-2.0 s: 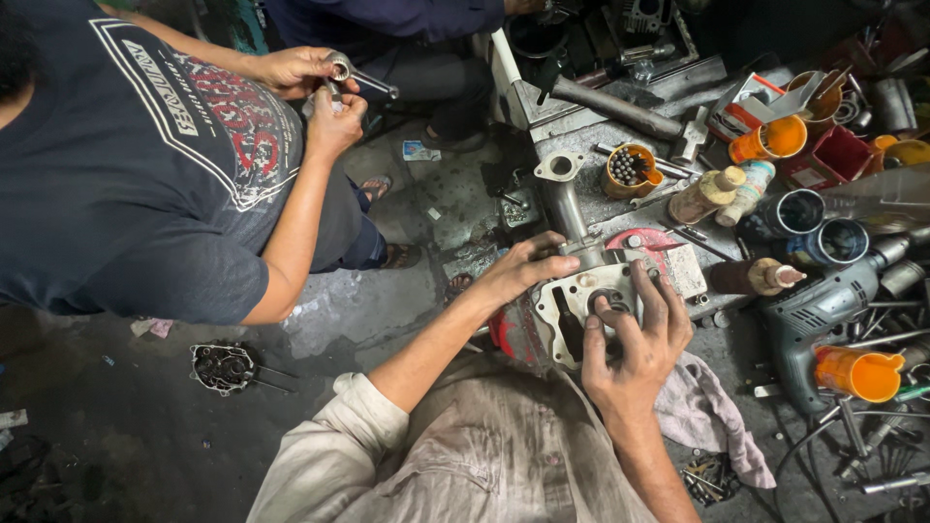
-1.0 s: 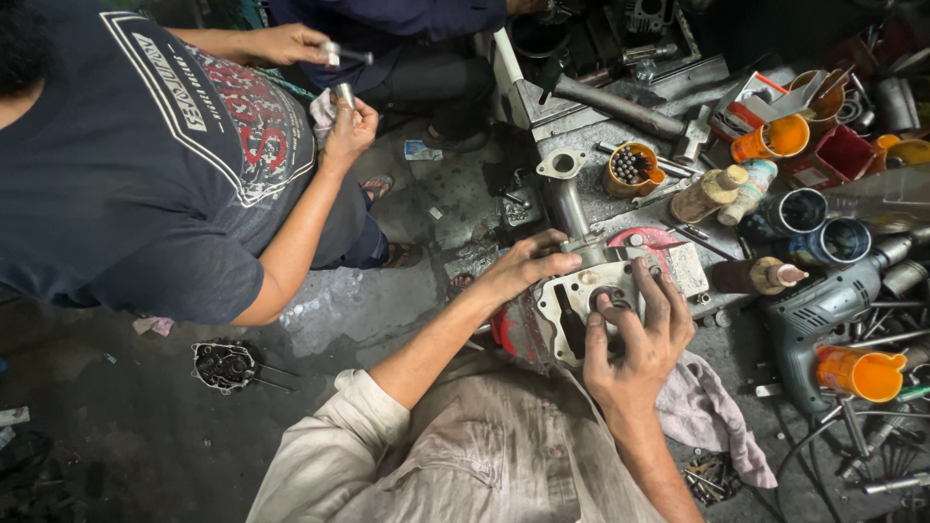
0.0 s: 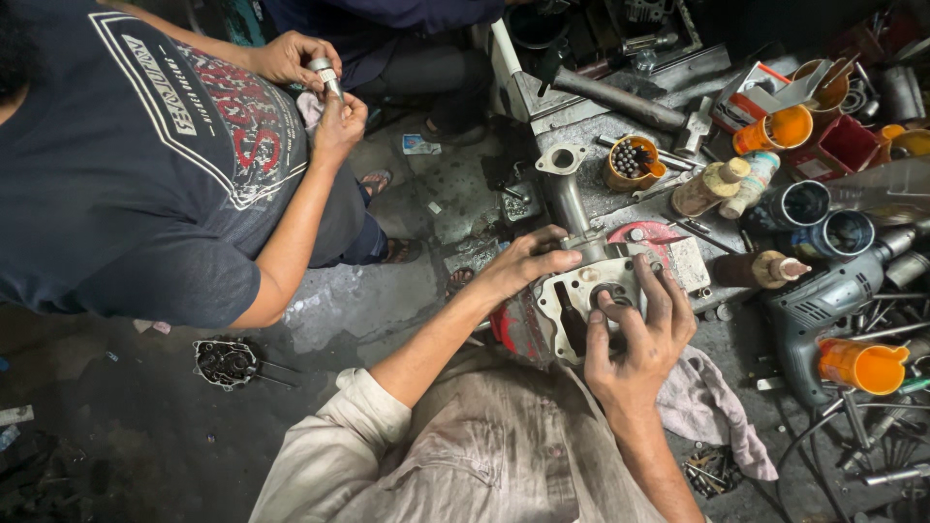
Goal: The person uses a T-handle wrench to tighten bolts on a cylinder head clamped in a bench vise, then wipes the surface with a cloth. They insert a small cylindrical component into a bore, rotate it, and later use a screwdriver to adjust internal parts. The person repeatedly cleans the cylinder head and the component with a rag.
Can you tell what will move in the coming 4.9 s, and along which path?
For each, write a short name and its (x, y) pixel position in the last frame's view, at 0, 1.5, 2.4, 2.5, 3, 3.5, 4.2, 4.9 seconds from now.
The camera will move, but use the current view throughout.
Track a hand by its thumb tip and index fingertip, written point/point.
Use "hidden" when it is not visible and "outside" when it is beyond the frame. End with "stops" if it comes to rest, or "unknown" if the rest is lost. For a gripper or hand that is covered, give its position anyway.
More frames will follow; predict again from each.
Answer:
right hand: (597, 314)/(601, 302) (597, 315)/(601, 303) (597, 317)/(601, 305) (597, 317)/(601, 305) (597, 316)/(601, 304) (597, 321)/(602, 309) (595, 329)/(608, 316) (581, 325)/(598, 306)

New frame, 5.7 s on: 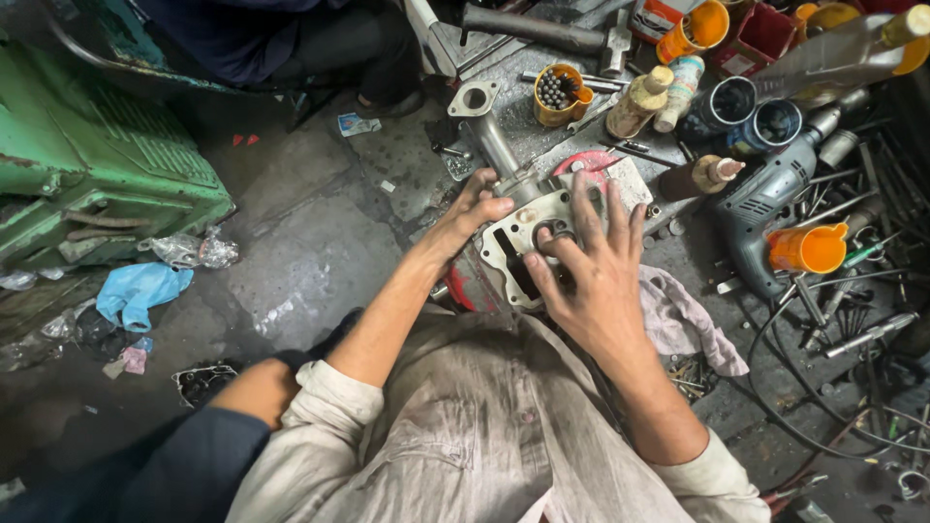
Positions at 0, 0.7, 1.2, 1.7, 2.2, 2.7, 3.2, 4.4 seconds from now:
small metal engine valve: (545, 232) (551, 235) hidden hidden hidden (544, 377) (544, 351) (517, 290)
left hand: (504, 205)/(505, 177) (503, 206)/(512, 177) (504, 203)/(502, 172) (405, 299)/(390, 291) (437, 354)/(459, 345) (525, 382)/(521, 371) (529, 378)/(529, 363) (498, 311)/(489, 303)
right hand: (527, 262)/(542, 245) (546, 263)/(555, 237) (742, 329)/(749, 282) (685, 338)/(683, 316) (571, 388)/(575, 371) (606, 329)/(628, 297) (631, 303)/(641, 286) (701, 271)/(580, 225)

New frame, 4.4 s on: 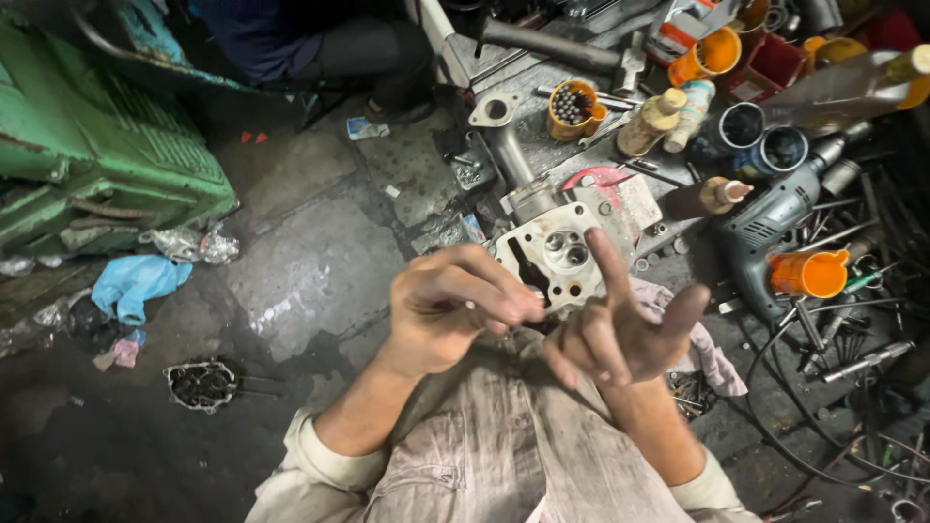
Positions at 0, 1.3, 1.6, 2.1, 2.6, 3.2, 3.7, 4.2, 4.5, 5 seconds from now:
small metal engine valve: (533, 301) (616, 300) (622, 309) (607, 310) (602, 297) (605, 298) (598, 294) (616, 292) (620, 296) (597, 296)
left hand: (513, 320)/(506, 311) (592, 311)/(578, 316) (593, 313)/(582, 323) (594, 320)/(588, 309) (599, 305)/(560, 285) (603, 314)/(560, 287) (607, 311)/(550, 278) (600, 295)/(596, 277) (601, 295)/(606, 284) (600, 313)/(562, 277)
right hand: (711, 291)/(595, 240) (602, 384)/(602, 309) (606, 330)/(607, 274) (622, 336)/(611, 294) (613, 337)/(624, 293) (604, 337)/(616, 280) (598, 338)/(615, 281) (597, 335)/(614, 271) (599, 336)/(620, 275) (600, 336)/(621, 289)

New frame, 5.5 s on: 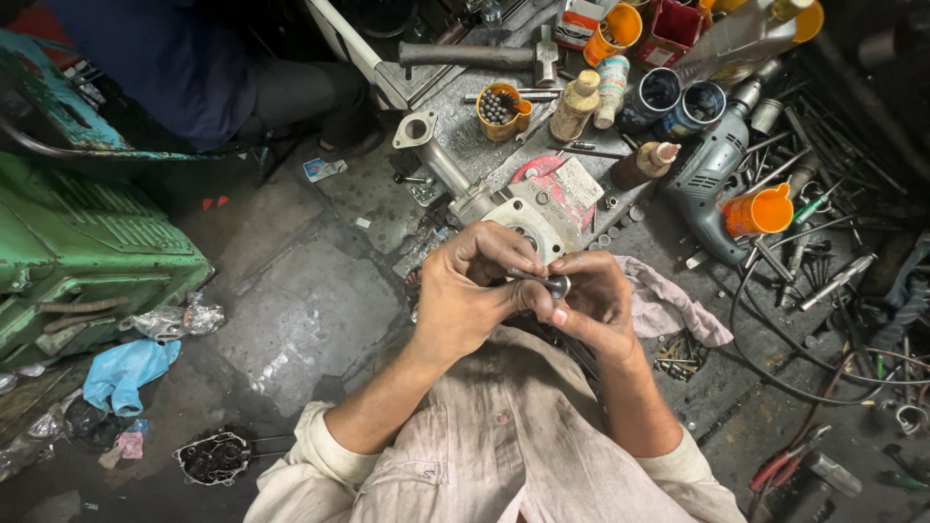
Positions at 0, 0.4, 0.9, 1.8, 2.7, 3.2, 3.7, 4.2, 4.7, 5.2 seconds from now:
left hand: (542, 290)/(521, 268) (541, 280)/(536, 268) (541, 278)/(537, 269) (545, 291)/(516, 264) (534, 292)/(506, 272) (554, 301)/(523, 273) (550, 295)/(529, 268) (544, 273)/(543, 272) (547, 276)/(536, 271) (556, 291)/(518, 266)
right hand: (557, 315)/(563, 269) (553, 314)/(559, 267) (558, 311)/(564, 265) (554, 322)/(562, 250) (549, 310)/(560, 274) (570, 298)/(581, 271) (571, 290)/(578, 265) (572, 289)/(578, 261) (573, 282)/(578, 263) (572, 279)/(583, 262)

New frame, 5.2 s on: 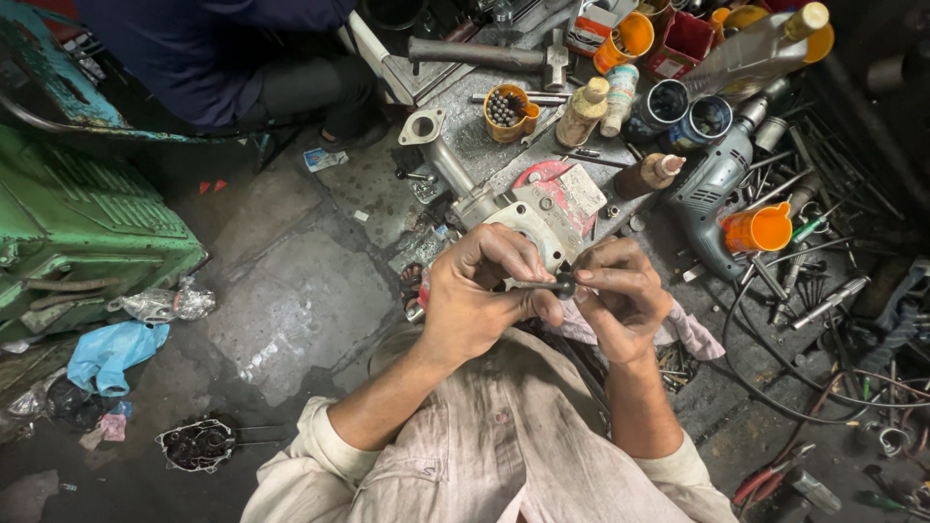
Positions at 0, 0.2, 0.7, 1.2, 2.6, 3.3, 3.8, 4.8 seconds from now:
left hand: (557, 303)/(521, 276) (557, 307)/(529, 280) (547, 299)/(522, 276) (556, 302)/(530, 272) (553, 288)/(544, 272) (553, 300)/(529, 277) (551, 296)/(541, 280) (530, 354)/(533, 355)

